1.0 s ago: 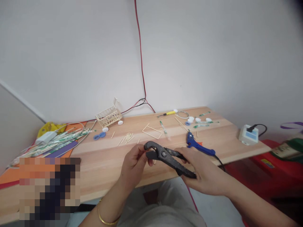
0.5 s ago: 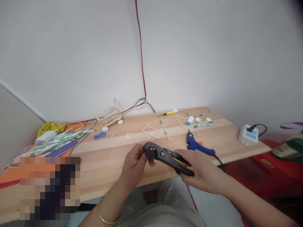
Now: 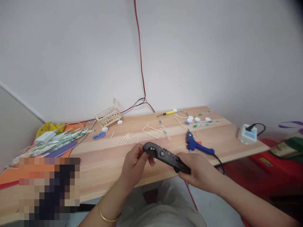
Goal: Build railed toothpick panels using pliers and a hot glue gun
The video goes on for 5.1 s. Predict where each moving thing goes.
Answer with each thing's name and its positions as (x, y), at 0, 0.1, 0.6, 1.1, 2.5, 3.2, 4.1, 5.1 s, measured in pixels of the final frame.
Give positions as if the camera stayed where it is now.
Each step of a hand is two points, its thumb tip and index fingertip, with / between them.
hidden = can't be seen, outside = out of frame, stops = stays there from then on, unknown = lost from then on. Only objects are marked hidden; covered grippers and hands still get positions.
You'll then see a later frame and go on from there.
black cutting pliers: (167, 157) (167, 155) (186, 139) (171, 156) (202, 130) (175, 158) (175, 159) (200, 130)
short wooden stick: (150, 149) (149, 150) (149, 148) (152, 148) (149, 148) (158, 149) (155, 150) (149, 149)
left hand: (150, 151)/(151, 154) (150, 151)/(152, 155) (149, 147)/(152, 150) (152, 148)/(156, 155) (154, 150)/(154, 148) (159, 153)/(160, 153) (159, 152)/(160, 153) (150, 145)/(149, 146)
right hand: (182, 171)/(179, 169) (181, 168)/(180, 168) (193, 156)/(188, 146) (187, 168)/(183, 163) (204, 138)/(207, 134) (194, 174)/(182, 160) (192, 175)/(180, 164) (201, 138)/(207, 136)

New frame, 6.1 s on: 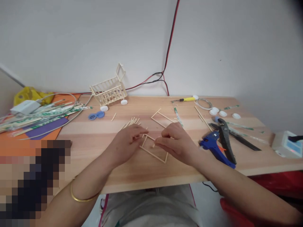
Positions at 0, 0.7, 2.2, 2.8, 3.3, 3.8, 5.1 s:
short wooden stick: (144, 140) (147, 141) (147, 140) (147, 139) (147, 139) (146, 142) (202, 175)
left hand: (146, 140)/(153, 135) (146, 147)/(153, 138) (143, 145)/(155, 134) (144, 143)/(154, 134) (143, 143)/(153, 134) (141, 144)/(152, 133) (209, 177)/(202, 180)
right hand: (158, 143)/(155, 145) (151, 147)/(148, 148) (149, 146)/(147, 148) (148, 146)/(149, 148) (148, 146)/(147, 147) (150, 142)/(147, 144) (209, 180)/(210, 178)

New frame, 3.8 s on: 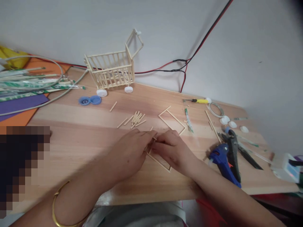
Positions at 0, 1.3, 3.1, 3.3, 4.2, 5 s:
black cutting pliers: (235, 146) (235, 146) (228, 114) (237, 106) (212, 212) (207, 203)
short wooden stick: (151, 146) (234, 218) (200, 200) (196, 198) outside outside
left hand: (145, 148)/(160, 136) outside/(231, 222) (217, 212)/(197, 202) (211, 211)/(192, 204) outside outside
right hand: (156, 148)/(152, 149) (240, 223)/(239, 218) (238, 133)/(235, 130) (242, 124)/(235, 121) outside/(233, 217) outside/(228, 224)

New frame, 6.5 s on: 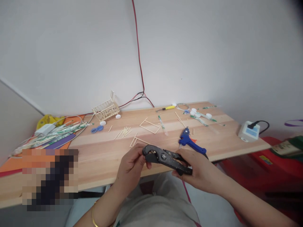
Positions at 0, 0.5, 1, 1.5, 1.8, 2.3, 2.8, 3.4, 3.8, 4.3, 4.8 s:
black cutting pliers: (167, 158) (166, 158) (202, 133) (202, 131) (200, 130) stops
short wooden stick: (148, 153) (149, 152) (146, 149) (142, 148) (149, 156) (141, 151) (135, 146) (136, 144) stops
left hand: (148, 154)/(152, 165) (147, 153)/(151, 159) (146, 152)/(147, 148) (143, 144)/(141, 143) (148, 150)/(147, 152) (137, 157)/(142, 158) (132, 161)/(139, 151) (135, 161)/(140, 150) (137, 163)/(141, 159) (138, 159)/(141, 155) (137, 158)/(140, 151)
right hand: (175, 172)/(179, 166) (174, 170)/(180, 168) (201, 141)/(209, 139) (201, 140)/(204, 127) (182, 145)/(178, 143) (145, 148)/(142, 151) (136, 143)/(139, 146) (137, 144)/(137, 146) (138, 144)/(137, 146) (139, 138)/(134, 137) (136, 144)/(134, 145)

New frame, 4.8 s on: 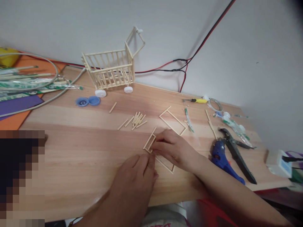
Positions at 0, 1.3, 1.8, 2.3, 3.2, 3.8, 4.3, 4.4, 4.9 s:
black cutting pliers: (233, 146) (233, 146) (233, 146) (238, 145) (279, 224) outside outside stops
short wooden stick: (153, 147) (156, 144) outside (211, 210) outside outside outside outside outside
left hand: (152, 172)/(156, 159) (151, 170)/(154, 157) outside (218, 226)/(210, 226) outside outside outside outside outside
right hand: (156, 151)/(150, 150) (167, 147)/(163, 148) outside (245, 163)/(248, 163) outside outside outside outside outside

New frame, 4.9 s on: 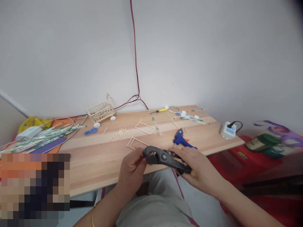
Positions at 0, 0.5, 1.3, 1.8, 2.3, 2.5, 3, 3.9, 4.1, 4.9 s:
black cutting pliers: (167, 159) (166, 156) (174, 154) (174, 154) (174, 154) (186, 138) (193, 133) (191, 133) stops
short wooden stick: (150, 155) (149, 153) (153, 153) (156, 150) (159, 150) (157, 148) (151, 151) (138, 165) (134, 165) (156, 168)
left hand: (148, 158)/(154, 160) (148, 156)/(153, 161) (155, 152)/(160, 160) (154, 152)/(156, 160) (155, 153)/(156, 161) (156, 151)/(160, 153) (151, 147)/(152, 146) (137, 152)/(137, 162) (135, 152)/(137, 162) (158, 167)/(160, 170)
right hand: (178, 166)/(169, 150) (175, 162)/(169, 149) (181, 163)/(176, 148) (183, 163)/(178, 148) (185, 161)/(178, 150) (190, 148)/(187, 139) (195, 140)/(200, 132) (140, 163)/(138, 167) (136, 161)/(137, 167) (184, 144)/(183, 138)

